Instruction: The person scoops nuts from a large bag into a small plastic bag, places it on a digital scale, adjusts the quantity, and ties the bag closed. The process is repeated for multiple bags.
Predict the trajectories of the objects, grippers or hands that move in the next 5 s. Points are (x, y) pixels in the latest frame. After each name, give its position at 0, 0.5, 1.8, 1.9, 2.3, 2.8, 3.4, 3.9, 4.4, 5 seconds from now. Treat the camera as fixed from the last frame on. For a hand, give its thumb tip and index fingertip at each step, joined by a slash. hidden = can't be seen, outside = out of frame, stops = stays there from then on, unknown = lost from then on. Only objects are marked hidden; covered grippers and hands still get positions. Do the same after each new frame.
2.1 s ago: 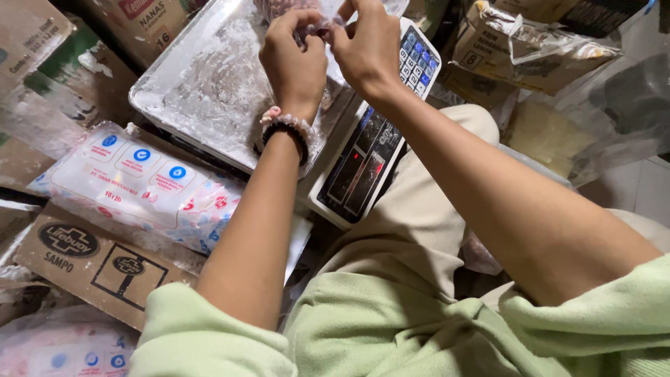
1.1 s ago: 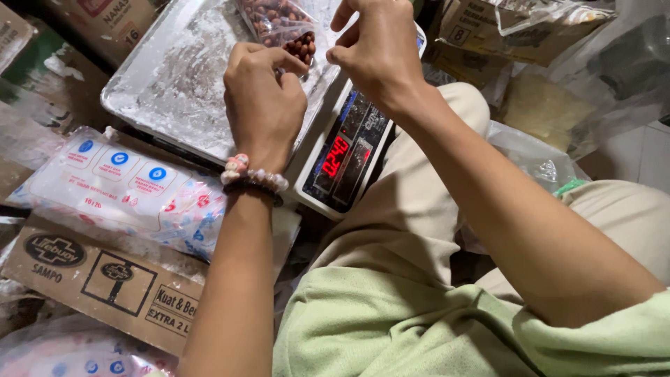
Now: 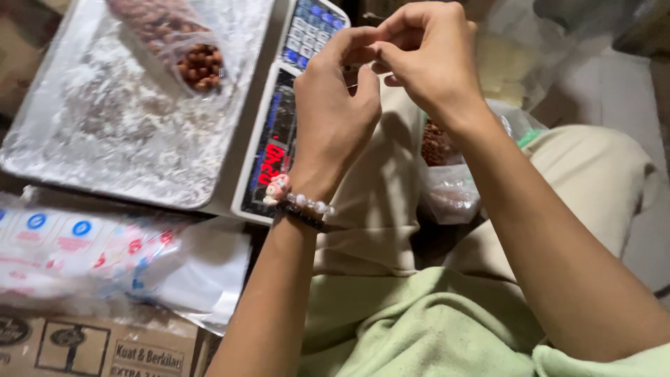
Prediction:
handful of peanuts: hidden hidden hidden hidden hidden hidden hidden (480, 133) (449, 93) (238, 117)
left hand: (366, 65)/(374, 31) (474, 110)/(480, 92) (451, 158)/(449, 160) (450, 159)/(447, 161) (450, 159)/(447, 160) (460, 143)/(458, 141) (473, 108)/(482, 102) (477, 103)/(479, 90) (423, 56)/(429, 52) (206, 129)/(170, 131)
right hand: (376, 39)/(375, 37) (488, 100)/(483, 96) (425, 172)/(423, 171) (425, 172)/(424, 172) (429, 167)/(429, 170) (456, 145)/(442, 153) (463, 128)/(456, 129) (478, 115)/(475, 120) (447, 67)/(433, 78) (223, 94)/(214, 112)

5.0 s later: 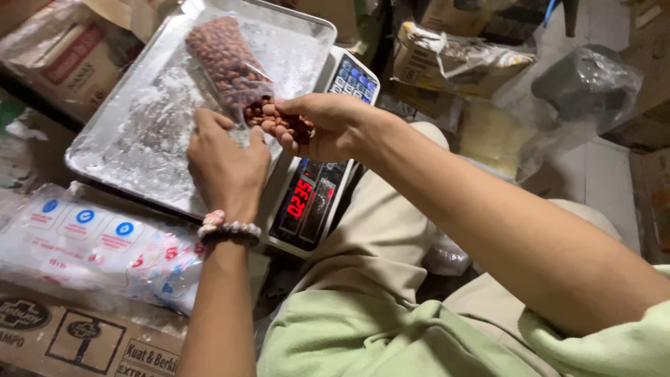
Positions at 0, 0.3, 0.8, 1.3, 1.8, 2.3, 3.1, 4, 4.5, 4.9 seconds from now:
small clear plastic bag of peanuts: (232, 69) (234, 70) (220, 26) outside (225, 37) (217, 59) (209, 71) (209, 71) (209, 71) (192, 6)
handful of peanuts: (286, 124) (267, 124) (257, 33) outside hidden hidden hidden hidden hidden hidden
left hand: (256, 128)/(225, 124) (250, 129)/(236, 134) (219, 42)/(229, 56) outside (200, 27)/(208, 39) (230, 92)/(236, 106) (215, 135)/(215, 133) (220, 134)/(208, 133) (215, 107)/(215, 113) outside
right hand: (277, 100)/(266, 115) (260, 102)/(251, 114) (247, 11)/(245, 17) outside (252, 37)/(260, 21) (271, 94)/(274, 92) (289, 113)/(283, 98) (283, 112)/(285, 101) (269, 88)/(272, 93) outside

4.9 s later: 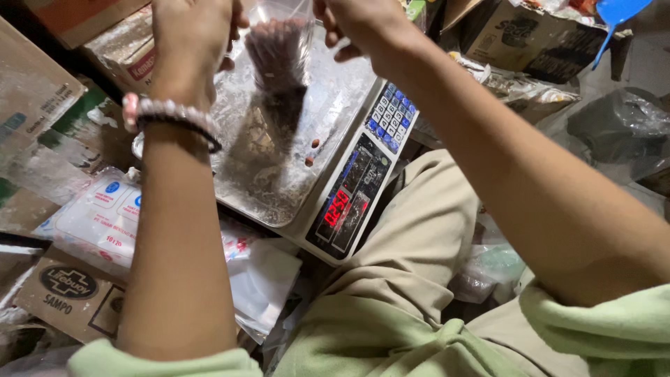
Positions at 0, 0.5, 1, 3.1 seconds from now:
small clear plastic bag of peanuts: (278, 50) (279, 58) (261, 58) (256, 48)
left hand: (235, 9)/(237, 34) outside/(223, 12) outside/(215, 10) outside/(219, 23)
right hand: outside/(326, 25) outside/(323, 14) (297, 102)/(292, 98) outside

